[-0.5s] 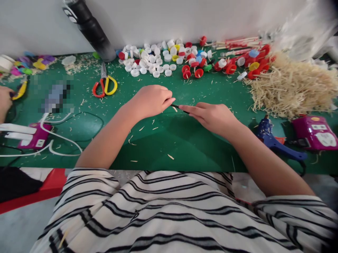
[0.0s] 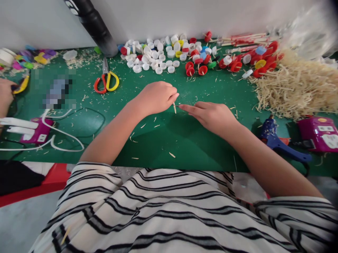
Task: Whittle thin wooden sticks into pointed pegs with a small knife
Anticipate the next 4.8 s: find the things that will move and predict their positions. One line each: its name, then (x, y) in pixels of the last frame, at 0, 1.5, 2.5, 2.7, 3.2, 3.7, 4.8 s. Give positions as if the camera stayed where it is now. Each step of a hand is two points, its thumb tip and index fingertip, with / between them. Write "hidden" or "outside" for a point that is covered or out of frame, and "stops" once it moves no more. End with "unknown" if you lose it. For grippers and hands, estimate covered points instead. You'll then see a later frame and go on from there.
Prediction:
small knife with red handle: (185, 110) (182, 110) (184, 113) (183, 112) (185, 114) (184, 115) (184, 118)
right hand: (193, 114)/(181, 107) (188, 115)/(179, 106) (192, 119)/(183, 109) (191, 118)/(183, 109) (193, 119)/(184, 109) (188, 119)/(181, 109) (192, 123)/(184, 114)

